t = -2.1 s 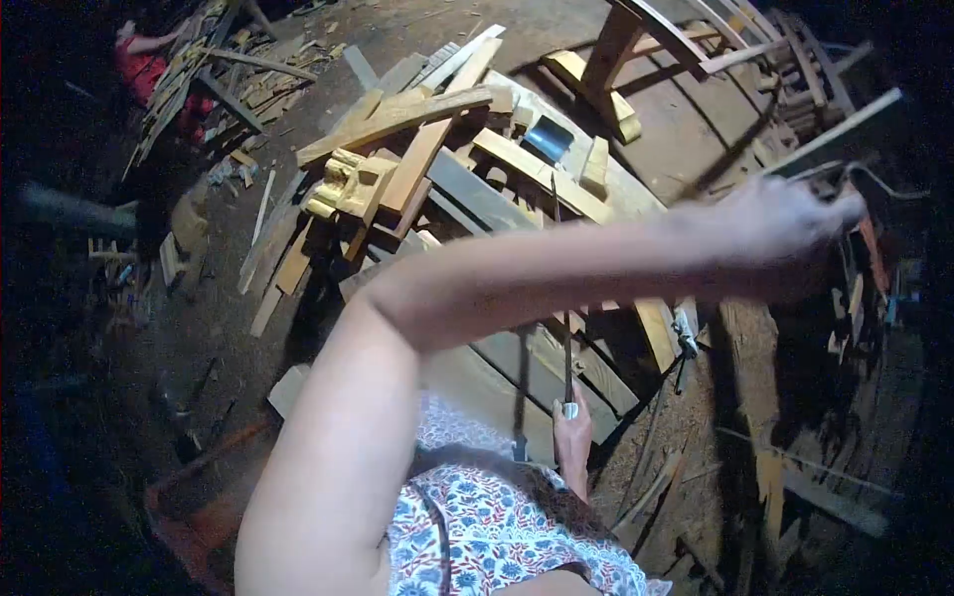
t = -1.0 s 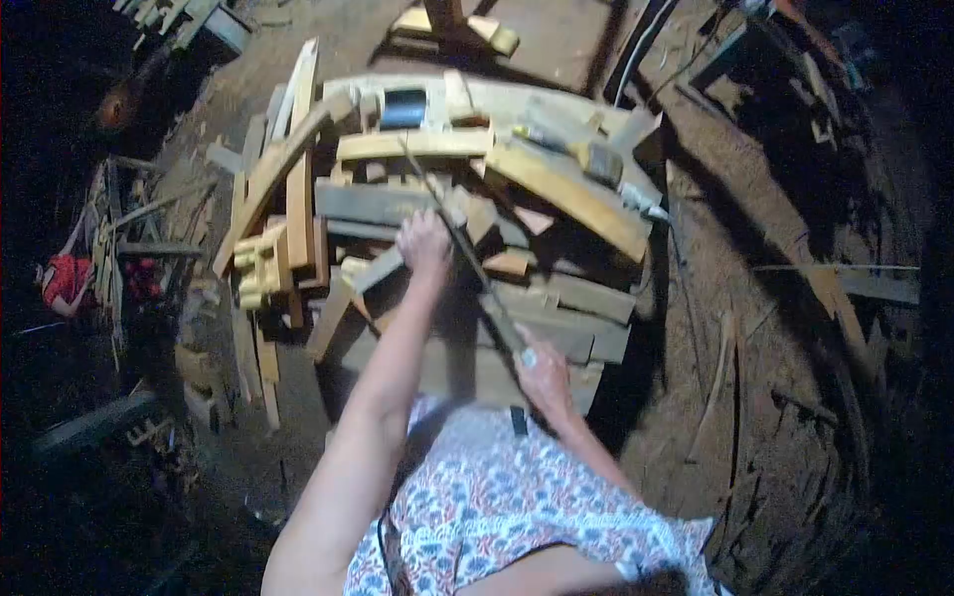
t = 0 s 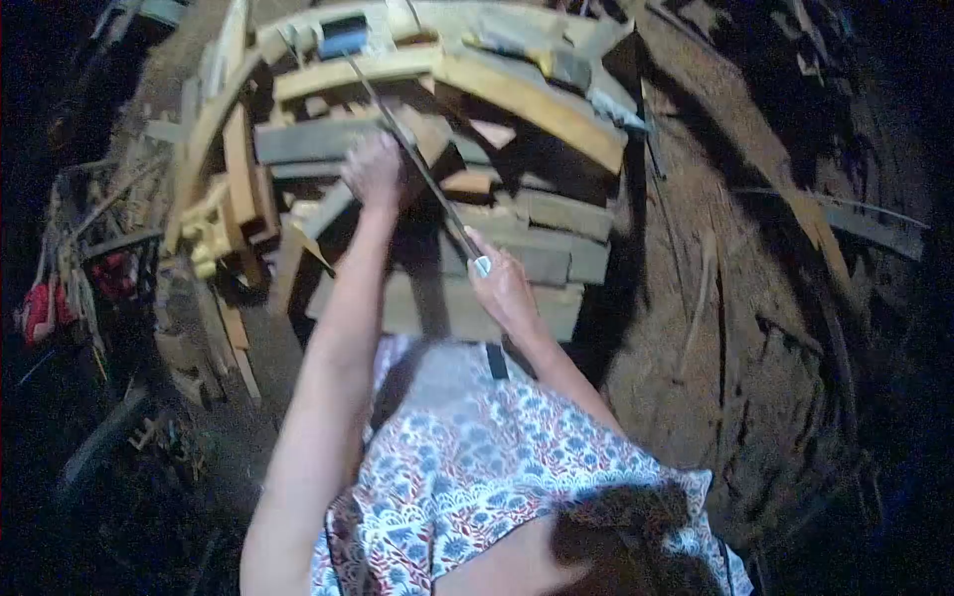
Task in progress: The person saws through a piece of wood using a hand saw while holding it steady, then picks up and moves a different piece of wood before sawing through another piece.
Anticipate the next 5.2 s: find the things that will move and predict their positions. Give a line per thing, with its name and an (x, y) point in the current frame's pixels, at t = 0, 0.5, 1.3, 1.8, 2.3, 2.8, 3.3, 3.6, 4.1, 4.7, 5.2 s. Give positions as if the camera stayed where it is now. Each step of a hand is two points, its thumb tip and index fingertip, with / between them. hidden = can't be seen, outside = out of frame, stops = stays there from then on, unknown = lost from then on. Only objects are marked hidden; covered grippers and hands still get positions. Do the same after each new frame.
hand saw: (425, 173) (410, 161) (424, 174) (410, 160) (410, 167) (410, 163) (418, 177) (413, 165) (407, 163) stops

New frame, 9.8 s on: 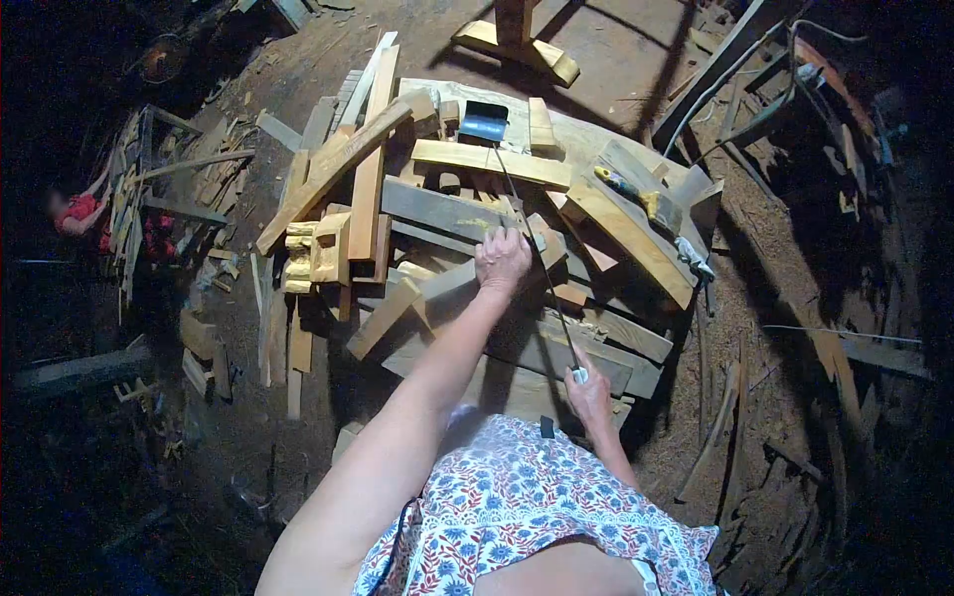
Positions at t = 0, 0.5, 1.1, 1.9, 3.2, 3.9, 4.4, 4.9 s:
hand saw: (540, 265) (541, 263) (541, 262) (544, 268) (546, 272) (538, 258) (530, 240) (526, 238)
right hand: (567, 372)/(575, 344) (566, 373)/(575, 345) (565, 373)/(573, 344) (572, 374)/(582, 345) (577, 378)/(583, 351) (574, 361)/(579, 334) (563, 341)/(568, 310) (561, 335)/(565, 306)

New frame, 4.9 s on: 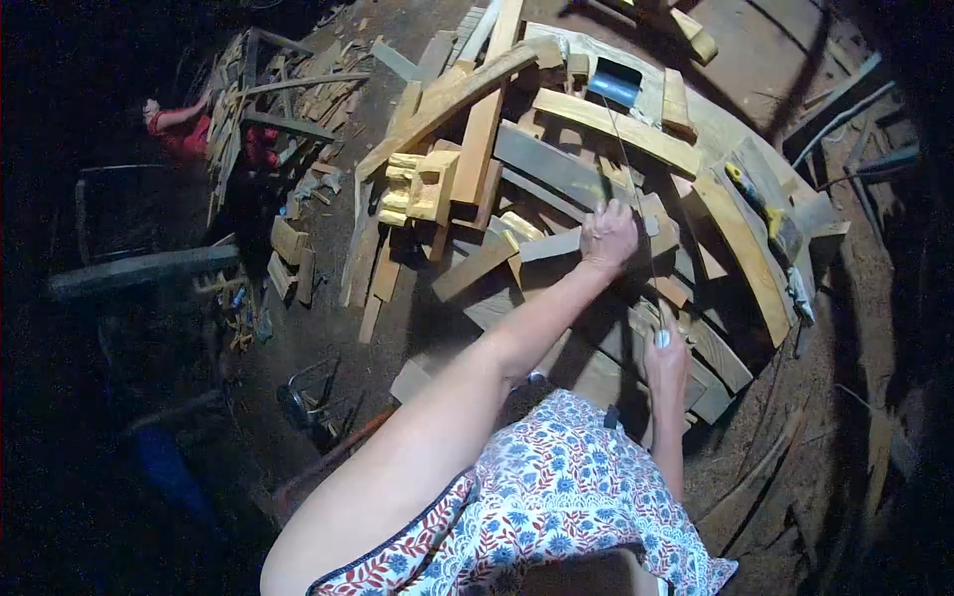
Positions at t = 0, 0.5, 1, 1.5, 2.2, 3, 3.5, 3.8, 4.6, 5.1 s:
hand saw: (641, 223) (649, 237) (646, 234) (651, 253) (653, 251) (653, 260) (649, 253) (653, 242) (657, 244) (654, 236)
right hand: (649, 337)/(663, 307) (652, 344)/(667, 311) (652, 342)/(665, 311) (651, 363)/(665, 335) (647, 353)/(666, 322) (653, 361)/(674, 331) (655, 369)/(667, 346) (651, 337)/(671, 314) (662, 340)/(674, 323) (665, 347)/(674, 332)

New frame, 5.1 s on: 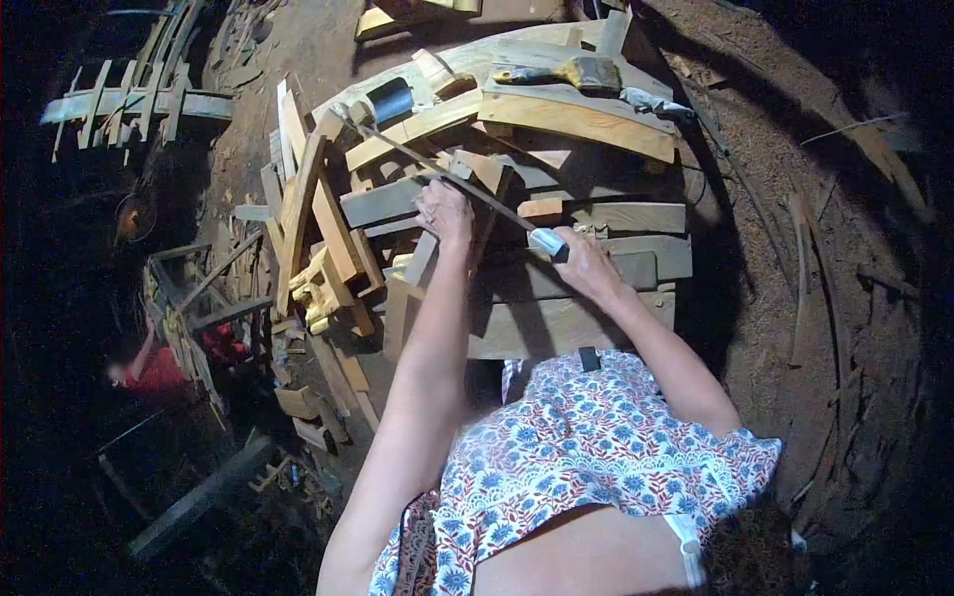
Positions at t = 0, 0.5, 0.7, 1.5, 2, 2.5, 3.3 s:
hand saw: (465, 185) (477, 192) (460, 182) (469, 187) (442, 170) (441, 170) (465, 179)
right hand: (557, 254)/(554, 236) (571, 274)/(569, 242) (543, 253)/(540, 227) (557, 263)/(551, 238) (543, 242)/(532, 217) (527, 234)/(518, 205) (523, 247)/(527, 221)

